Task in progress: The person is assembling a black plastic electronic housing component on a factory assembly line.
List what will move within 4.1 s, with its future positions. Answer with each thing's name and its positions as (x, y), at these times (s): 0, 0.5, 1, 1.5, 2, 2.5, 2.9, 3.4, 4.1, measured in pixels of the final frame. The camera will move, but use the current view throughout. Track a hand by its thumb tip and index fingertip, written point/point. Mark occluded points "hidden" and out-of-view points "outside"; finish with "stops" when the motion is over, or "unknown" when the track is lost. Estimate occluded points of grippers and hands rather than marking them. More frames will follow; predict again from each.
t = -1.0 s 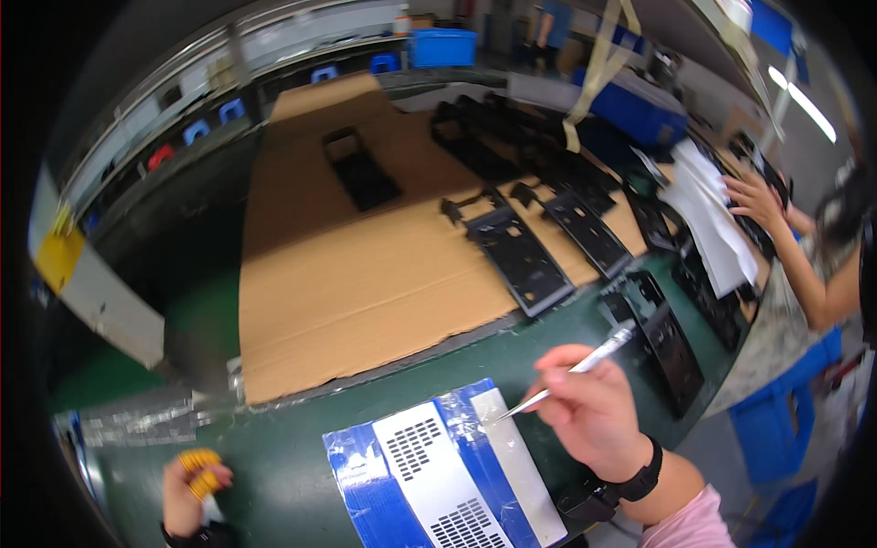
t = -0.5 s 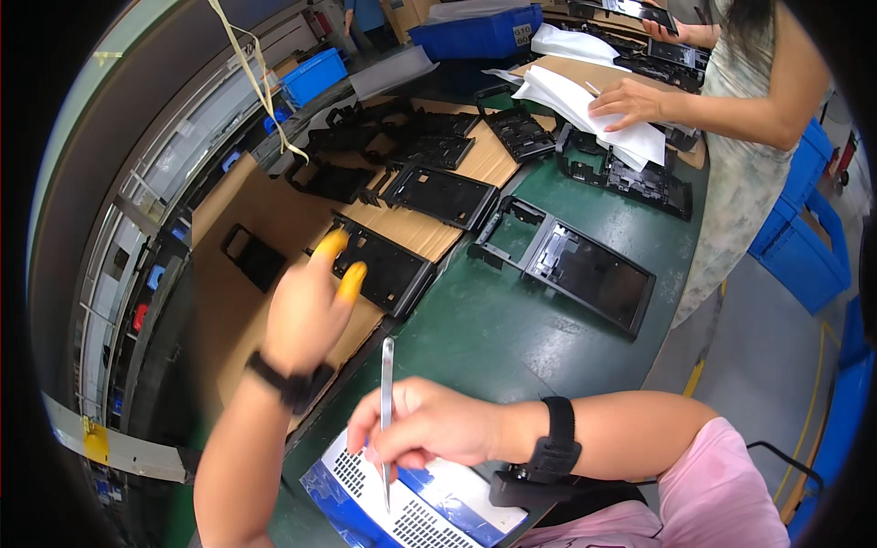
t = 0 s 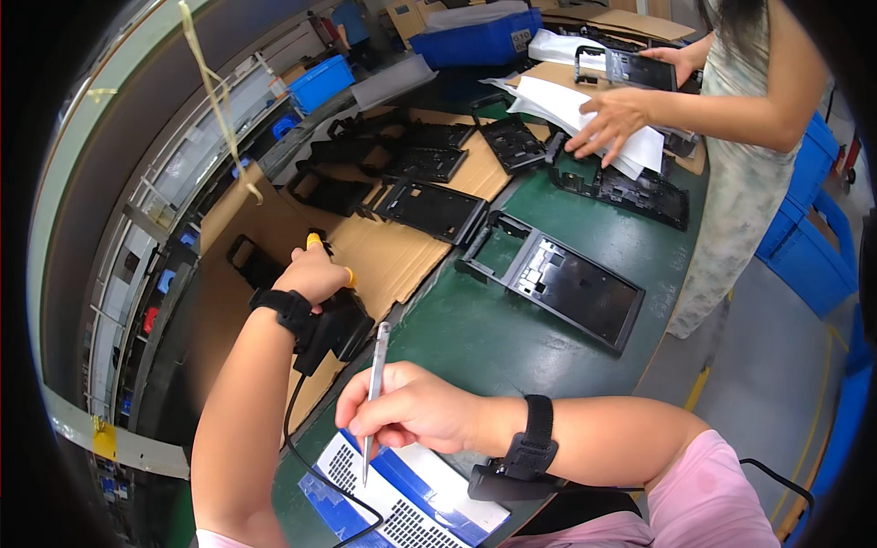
black plastic housing frame: (333, 301) (348, 307) (236, 394) (262, 416) (253, 407) (270, 412) (304, 421) (302, 421) (251, 414)
metal tweezers: (374, 397) (387, 392) (389, 386) (365, 421) (366, 418) (346, 420) (325, 455) (330, 454) (371, 405)
left hand: (348, 279)/(310, 250) (360, 280)/(306, 273) (199, 421)/(228, 381) (236, 433)/(241, 413) (235, 427)/(239, 404) (248, 435)/(256, 408) (274, 450)/(287, 422) (300, 475)/(284, 424) (256, 446)/(236, 409)
right hand: (357, 424)/(348, 421) (377, 413)/(369, 410) (369, 398)/(367, 386) (355, 433)/(350, 424) (354, 432)/(349, 422) (340, 434)/(332, 418) (324, 466)/(313, 448) (328, 466)/(316, 448) (362, 418)/(354, 411)

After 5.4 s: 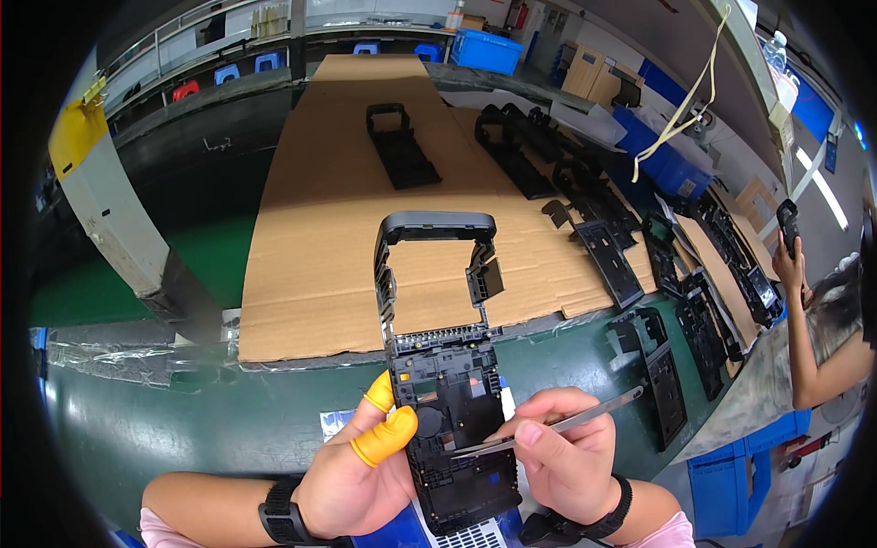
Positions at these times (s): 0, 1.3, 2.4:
black plastic housing frame: (445, 377) hidden (118, 369)
metal tweezers: (551, 427) (543, 430) (549, 377)
right hand: (531, 434)/(524, 409) (520, 436)/(514, 411) (528, 374)/(521, 364)

